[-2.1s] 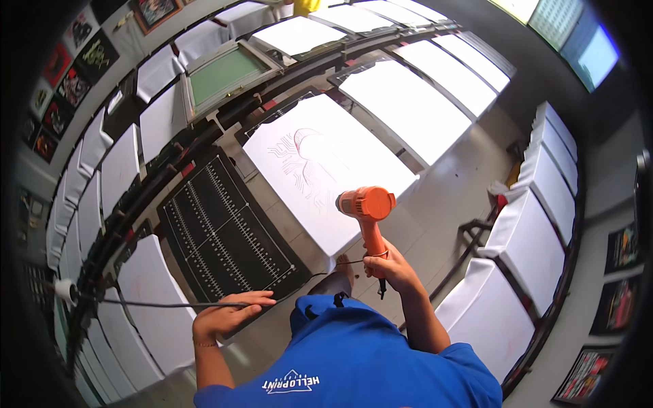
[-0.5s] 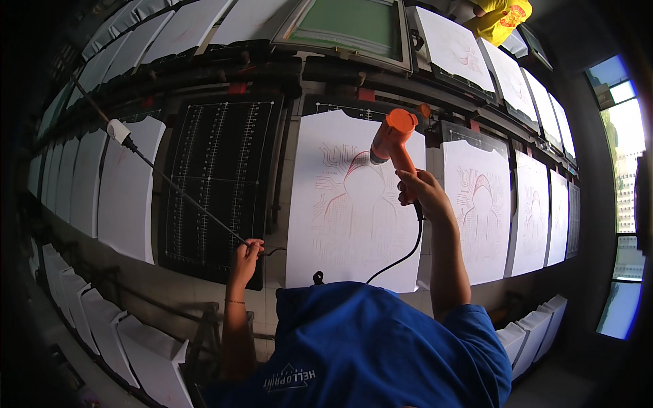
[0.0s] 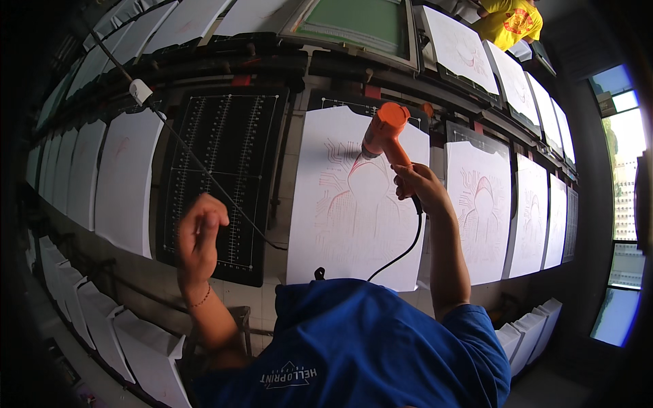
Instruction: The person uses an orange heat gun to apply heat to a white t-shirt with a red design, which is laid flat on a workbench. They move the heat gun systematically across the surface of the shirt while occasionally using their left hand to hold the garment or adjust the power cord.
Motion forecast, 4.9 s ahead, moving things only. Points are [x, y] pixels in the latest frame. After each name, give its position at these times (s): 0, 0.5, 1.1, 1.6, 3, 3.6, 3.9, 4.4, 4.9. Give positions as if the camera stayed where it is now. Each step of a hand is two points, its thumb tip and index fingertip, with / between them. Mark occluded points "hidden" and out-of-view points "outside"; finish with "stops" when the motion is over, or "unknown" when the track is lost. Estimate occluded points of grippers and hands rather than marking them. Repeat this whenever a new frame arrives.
orange heat gun: [387, 134] [368, 144] [377, 121] [360, 135] [341, 118] [340, 150] [332, 154] [356, 162] [350, 181]
black power cord with white plug: [209, 176] [209, 176] [209, 176] [209, 176] [209, 176] [203, 161] [200, 178] [163, 225] [161, 221]
left hand: [212, 213]/[220, 221] outside [507, 391]/[519, 377] outside outside/[499, 399] [233, 201]/[223, 195] [257, 228]/[260, 223] [219, 275]/[216, 266] [206, 264]/[192, 266]
right hand: [399, 167]/[396, 174] [388, 176]/[385, 182] [387, 153]/[383, 162] [383, 165]/[381, 173] [358, 147]/[359, 158] [360, 182]/[359, 191] [352, 187]/[352, 196] [372, 197]/[371, 204] [367, 217]/[366, 224]

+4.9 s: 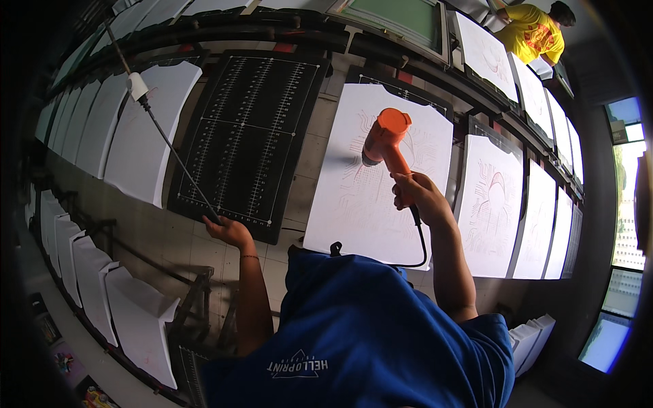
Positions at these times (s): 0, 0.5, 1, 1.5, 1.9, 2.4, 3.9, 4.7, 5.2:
orange heat gun: [388, 140] [368, 154] [395, 159] [376, 167] [355, 181] [379, 182] [408, 189] [541, 191] [536, 168]
black power cord with white plug: [182, 165] [181, 165] [185, 164] [178, 165] [185, 164] [180, 164] [169, 161] [486, 277] [414, 217]
left hand: [219, 217]/[204, 217] [218, 216]/[201, 224] [218, 217]/[202, 223] [219, 216]/[202, 222] [218, 216]/[202, 222] [217, 215]/[202, 222] [207, 216]/[197, 223] [477, 286]/[467, 265] [437, 249]/[432, 240]
right hand: [401, 174]/[396, 184] [391, 185]/[387, 193] [410, 191]/[407, 202] [391, 205]/[385, 212] [375, 221]/[373, 226] [390, 227]/[387, 231] [415, 235]/[406, 233] [537, 208]/[529, 211] [535, 180]/[529, 187]

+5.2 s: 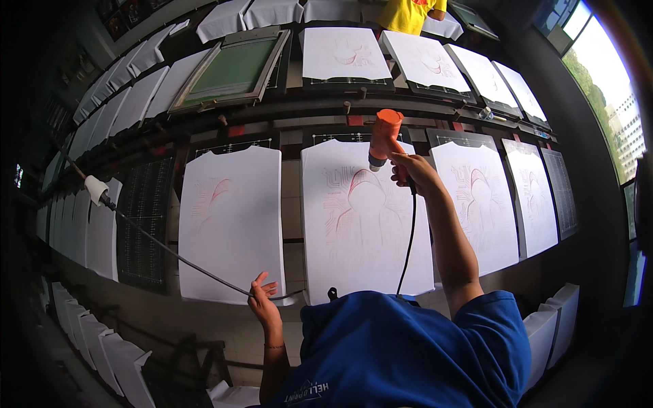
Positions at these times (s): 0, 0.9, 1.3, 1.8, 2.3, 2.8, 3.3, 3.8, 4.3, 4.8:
orange heat gun: [387, 138] [370, 145] [372, 151] [360, 144] [348, 152] [343, 149] [328, 145] [332, 163] [326, 173] [341, 177]
black power cord with white plug: [180, 258] [184, 219] [183, 248] [157, 262] [159, 254] [158, 261] stops
left hand: [253, 283]/[266, 275] [247, 245]/[261, 245] [258, 274]/[275, 283] [211, 298]/[208, 296] [214, 295]/[204, 293] [214, 294]/[204, 294] [214, 293]/[203, 293] [214, 293]/[204, 295] [215, 294]/[204, 298] [216, 295]/[210, 303]
right hand: [393, 154]/[393, 167] [384, 168]/[385, 176] [388, 178]/[389, 186] [375, 167]/[375, 175] [369, 171]/[371, 180] [363, 173]/[365, 181] [346, 168]/[348, 175] [355, 183]/[359, 190] [351, 196]/[354, 205] [363, 203]/[366, 211]

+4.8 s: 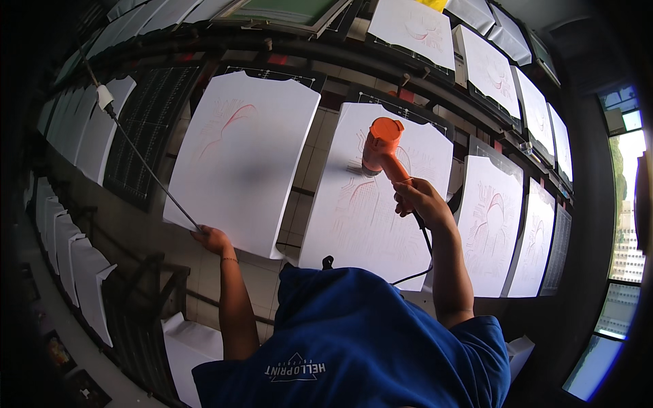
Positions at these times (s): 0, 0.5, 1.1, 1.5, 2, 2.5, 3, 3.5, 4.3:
orange heat gun: [384, 148] [377, 163] [358, 178] [382, 181] [385, 184] [364, 199] [352, 221] [388, 194] [444, 142]
right hand: [398, 184]/[396, 193] [397, 194]/[394, 203] [383, 213]/[381, 218] [401, 218]/[400, 224] [406, 221]/[404, 226] [387, 238]/[385, 242] [374, 266]/[372, 266] [409, 233]/[404, 236] [433, 171]/[427, 173]

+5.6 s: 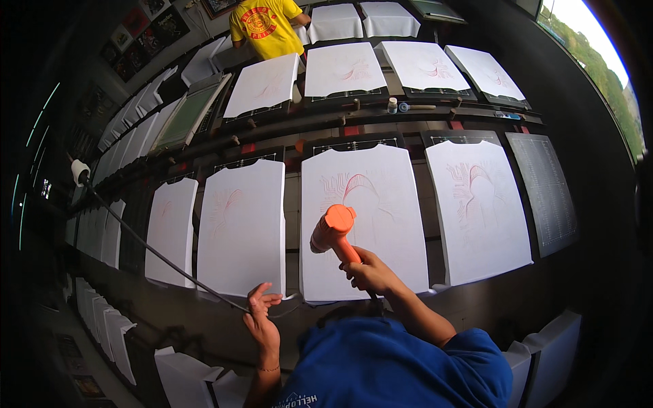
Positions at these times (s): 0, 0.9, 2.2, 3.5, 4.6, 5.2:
orange heat gun: [335, 233] [367, 144] [345, 159] [328, 153] [318, 175] [335, 182]
black power cord with white plug: [163, 260] [179, 254] stops
left hand: [249, 298]/[266, 285] [238, 289]/[236, 286] [232, 291]/[223, 293] [230, 292]/[229, 301] stops
right hand: [349, 266]/[341, 254] [375, 162]/[374, 165] [357, 179]/[359, 181] [340, 169]/[341, 172] [335, 192]/[337, 193] [351, 198]/[354, 197]

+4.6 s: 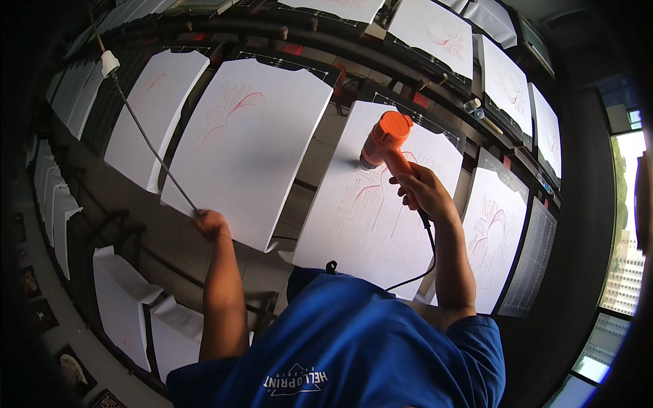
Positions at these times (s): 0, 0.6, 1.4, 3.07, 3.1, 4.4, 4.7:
orange heat gun: [389, 142] [401, 161] [410, 175] [387, 184] [383, 187] [370, 242] [415, 189]
right hand: [401, 177]/[396, 173] [414, 194]/[410, 189] [418, 210]/[413, 202] [391, 220]/[386, 216] [389, 224]/[384, 219] [381, 277]/[378, 262] [410, 226]/[407, 216]

